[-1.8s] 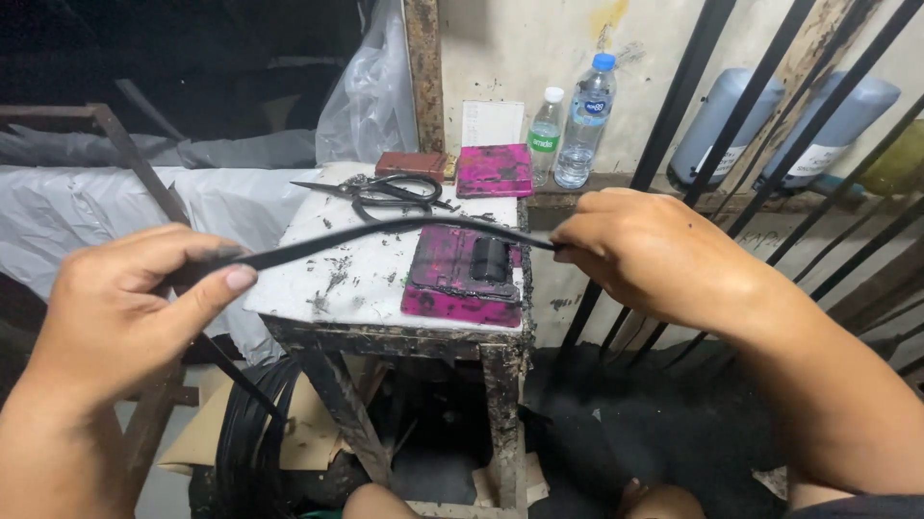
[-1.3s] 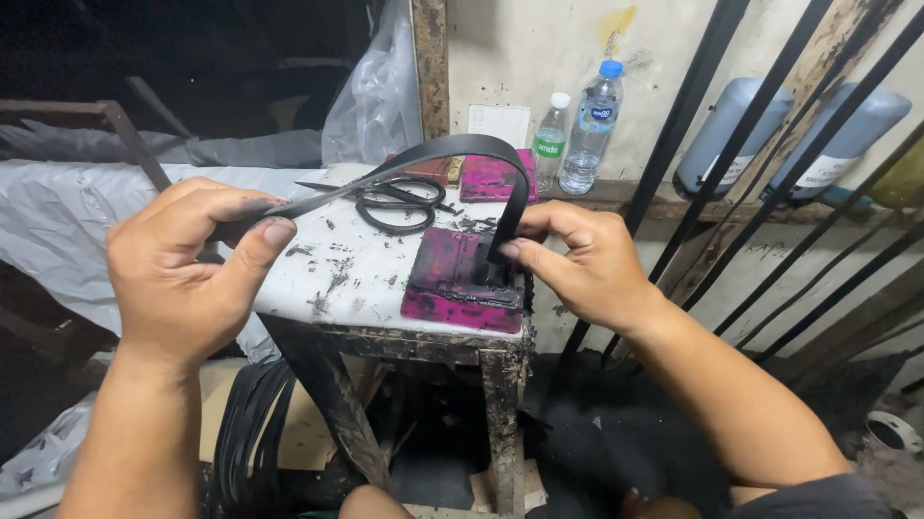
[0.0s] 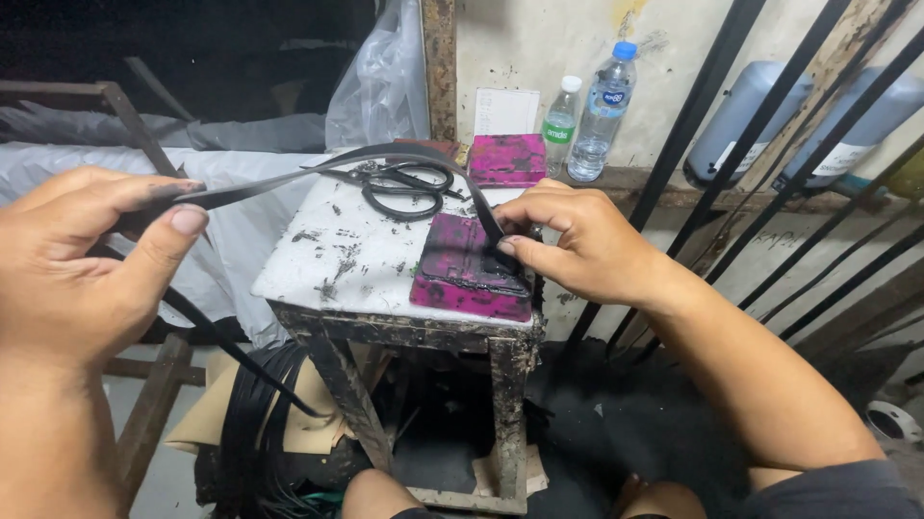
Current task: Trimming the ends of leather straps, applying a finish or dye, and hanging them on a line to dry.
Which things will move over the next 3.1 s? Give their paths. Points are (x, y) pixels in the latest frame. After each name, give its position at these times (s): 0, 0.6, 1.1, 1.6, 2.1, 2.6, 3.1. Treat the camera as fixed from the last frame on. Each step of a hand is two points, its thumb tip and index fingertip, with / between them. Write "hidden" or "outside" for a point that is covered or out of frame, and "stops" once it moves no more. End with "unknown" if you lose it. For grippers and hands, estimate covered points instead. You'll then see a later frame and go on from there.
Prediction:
black leather strap: (310, 170) (270, 227) (346, 253) (283, 268) (287, 265) (299, 260) (302, 258)
left hand: (193, 199)/(184, 184) (170, 232)/(164, 211) (391, 253)/(394, 222) (463, 260)/(463, 244) (472, 257)/(481, 243) (471, 256)/(477, 243) (478, 263)/(480, 248)
right hand: (501, 246)/(490, 228) (486, 254)/(472, 243) (491, 257)/(479, 248) (498, 256)/(485, 250) (531, 254)/(521, 252) (587, 253)/(584, 258) (671, 270)/(671, 269)

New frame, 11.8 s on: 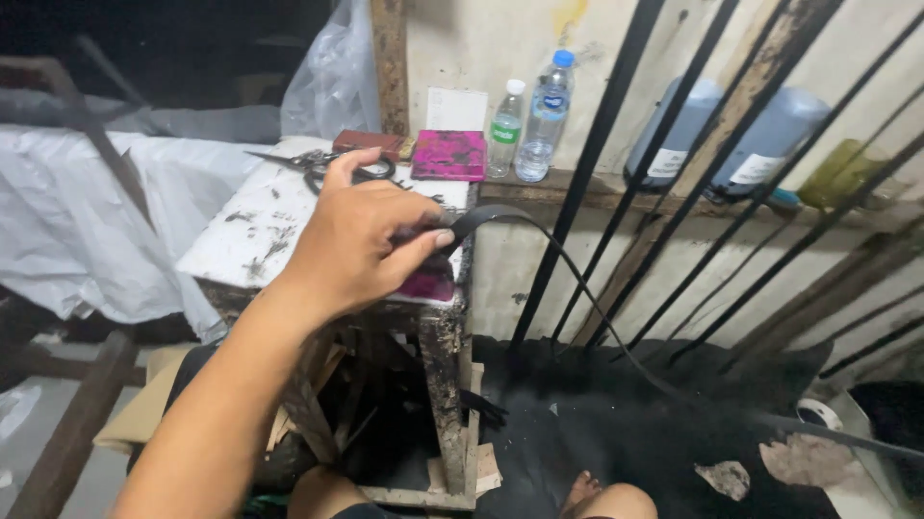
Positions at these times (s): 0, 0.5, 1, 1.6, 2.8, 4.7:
black leather strap: (585, 288) (689, 397) (631, 426) (864, 422) outside hidden
left hand: (445, 239)/(439, 229) (452, 197)/(452, 201) (481, 143)/(481, 151) outside outside outside

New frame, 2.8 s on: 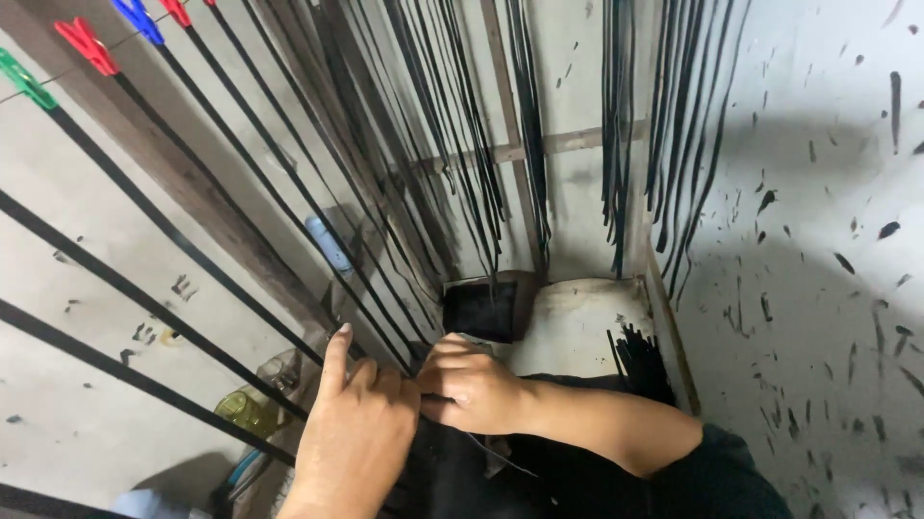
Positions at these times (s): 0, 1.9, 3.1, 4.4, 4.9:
black leather strap: (484, 448) (525, 120) (545, 28) (560, 16) (555, 16)
left hand: (393, 403)/(394, 407) (455, 299)/(458, 288) outside outside outside
right hand: (407, 395)/(414, 396) (524, 10)/(526, 8) outside outside outside

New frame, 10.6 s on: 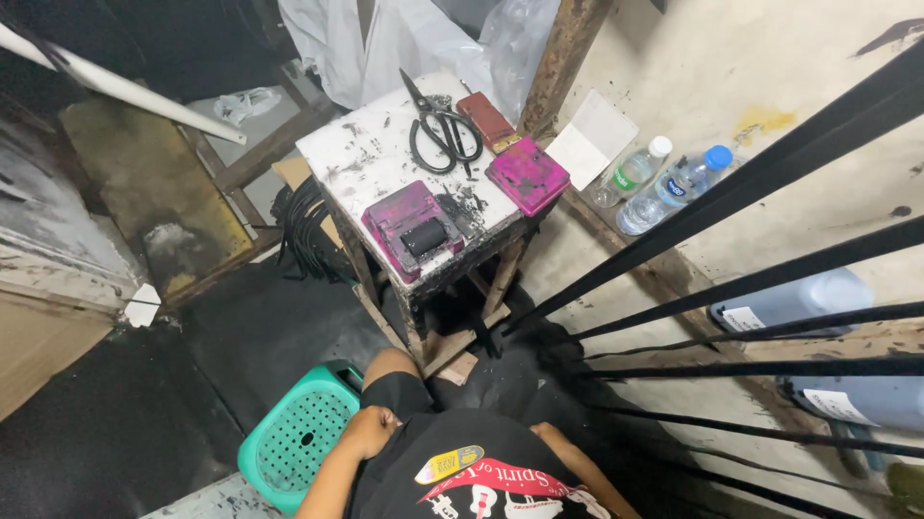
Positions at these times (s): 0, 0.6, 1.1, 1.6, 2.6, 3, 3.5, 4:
black leather strap: hidden hidden hidden hidden hidden (346, 195) (333, 209) (313, 288)
left hand: (395, 421)/(390, 433) (356, 358)/(358, 361) (355, 323)/(343, 314) (346, 315)/(326, 294) (321, 224)/(317, 213) (327, 226)/(320, 218) (323, 230)/(317, 234) (311, 266)/(307, 273)
right hand: (528, 439)/(530, 443) (494, 418)/(488, 415) unknown

